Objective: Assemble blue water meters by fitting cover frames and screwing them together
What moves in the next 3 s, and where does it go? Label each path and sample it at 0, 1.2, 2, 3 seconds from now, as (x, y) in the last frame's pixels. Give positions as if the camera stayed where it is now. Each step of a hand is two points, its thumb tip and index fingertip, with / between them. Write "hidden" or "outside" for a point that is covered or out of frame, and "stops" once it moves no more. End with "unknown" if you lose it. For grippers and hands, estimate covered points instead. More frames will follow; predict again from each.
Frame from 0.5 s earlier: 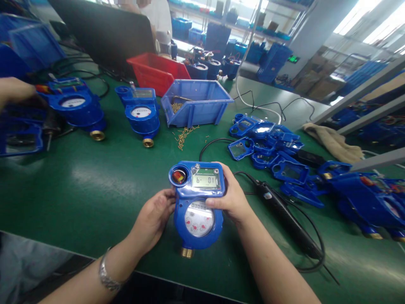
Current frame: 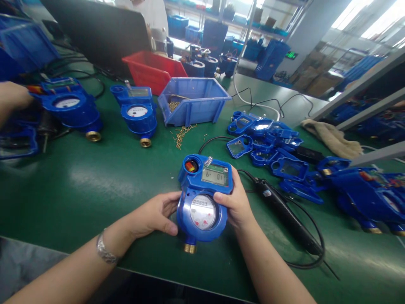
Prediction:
blue water meter: (202, 199) (202, 196) (200, 196) (211, 193)
left hand: (179, 235)/(199, 194) (197, 238)/(204, 198) (194, 228)/(189, 197) (211, 182)/(195, 172)
right hand: (213, 195)/(221, 165) (181, 223)/(210, 193) (194, 233)/(210, 204) (236, 178)/(234, 170)

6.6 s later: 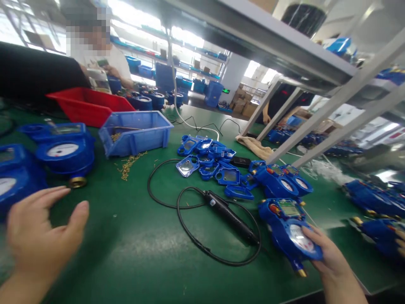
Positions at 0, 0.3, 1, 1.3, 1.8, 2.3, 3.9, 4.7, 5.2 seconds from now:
blue water meter: (290, 233) (292, 243) (137, 237) (139, 236) (140, 238) (131, 236) (136, 248) stops
blue cover frame: (187, 166) (187, 166) (187, 166) (185, 166) (187, 169) (178, 189) (163, 214) (172, 214) (157, 191)
right hand: (298, 229)/(297, 223) (286, 240)/(286, 225) (151, 212)/(159, 203) (185, 164)/(180, 157) (180, 159)/(182, 158) (179, 171)/(174, 165) (163, 193)/(153, 179) (139, 248)/(154, 169) (140, 210)/(146, 168)

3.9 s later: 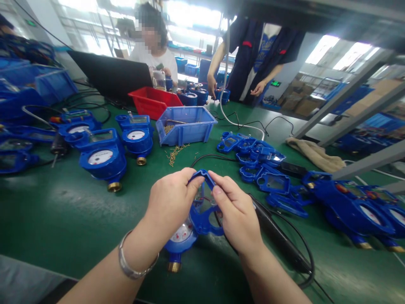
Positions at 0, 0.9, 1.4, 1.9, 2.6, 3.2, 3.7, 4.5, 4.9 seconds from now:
blue water meter: (181, 232) (181, 232) (181, 232) (183, 219) (183, 222) stops
blue cover frame: (205, 205) (218, 208) (202, 183) (189, 190) (188, 193) (191, 194) (190, 194) stops
left hand: (198, 177)/(196, 182) (195, 189)/(198, 190) (158, 165)/(165, 166) (160, 167)/(179, 179) (156, 168)/(178, 180) (179, 194)/(181, 182) (174, 188)/(180, 181) (180, 194)/(180, 182) (179, 194)/(180, 182)
right hand: (213, 186)/(204, 171) (193, 230)/(217, 162) (191, 196)/(200, 160) (185, 196)/(177, 172) (183, 203)/(175, 177) (196, 167)/(191, 175) (191, 173)/(187, 180) (197, 172)/(189, 180) (199, 172)/(191, 180)

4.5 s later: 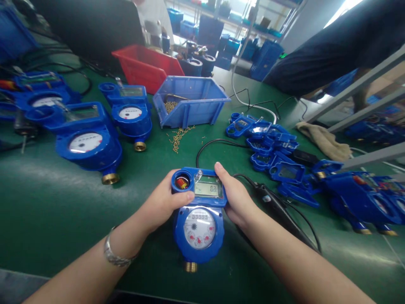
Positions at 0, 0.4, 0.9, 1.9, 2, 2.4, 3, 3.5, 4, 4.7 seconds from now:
blue water meter: (199, 218) (199, 218) (200, 219) (205, 202) (203, 203) (199, 202) (195, 199) (195, 197) (183, 186) (174, 175)
left hand: (198, 194)/(193, 175) (198, 194)/(193, 175) (199, 194)/(200, 176) (180, 191)/(185, 187) (180, 187)/(199, 198) (190, 193)/(196, 197) (188, 201)/(192, 195) (188, 200)/(195, 192) (173, 186)/(183, 183) (163, 174)/(171, 176)
right hand: (213, 164)/(203, 173) (217, 165)/(205, 173) (217, 166)/(208, 175) (222, 222)/(227, 196) (221, 225)/(224, 200) (218, 243)/(215, 215) (201, 210)/(199, 205) (199, 202)/(196, 196) (213, 141)/(207, 137) (197, 145)/(198, 145)

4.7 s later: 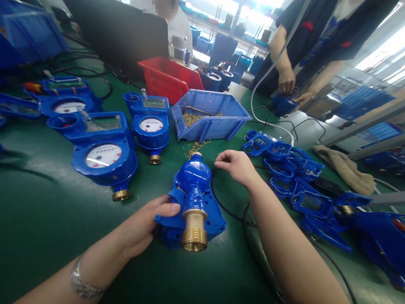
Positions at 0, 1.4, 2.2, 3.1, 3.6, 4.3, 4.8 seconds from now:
blue water meter: (192, 201) (192, 203) (192, 202) (192, 200) (195, 208) (203, 213) (200, 213)
left hand: (184, 204)/(189, 203) (184, 205)/(189, 200) (183, 206)/(189, 206) (183, 205)/(189, 202) (192, 211)/(195, 207) (208, 223)/(206, 215) (205, 224)/(204, 215)
right hand: (214, 164)/(215, 164) (257, 220)/(258, 227) (220, 226)/(225, 229) (217, 140)/(217, 138) (239, 244)/(240, 248) (219, 249)/(215, 250) (206, 248)/(208, 243)

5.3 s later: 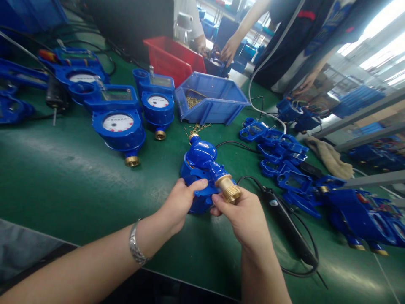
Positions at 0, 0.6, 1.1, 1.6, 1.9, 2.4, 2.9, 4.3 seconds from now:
blue water meter: (203, 174) (204, 175) (215, 190) (215, 189) (215, 190) (218, 194) stops
black electric screwdriver: (289, 226) (299, 218) (307, 210) (319, 187) (341, 146) (312, 146) (306, 149) (337, 204)
left hand: (210, 180)/(206, 179) (207, 179)/(204, 177) (214, 192)/(213, 190) (209, 188)/(213, 189) (210, 187)/(212, 185) (213, 189)/(212, 184) (212, 190)/(209, 184) (214, 193)/(211, 189)
right hand: (210, 194)/(213, 192) (258, 201)/(260, 194) (303, 217)/(320, 205) unknown

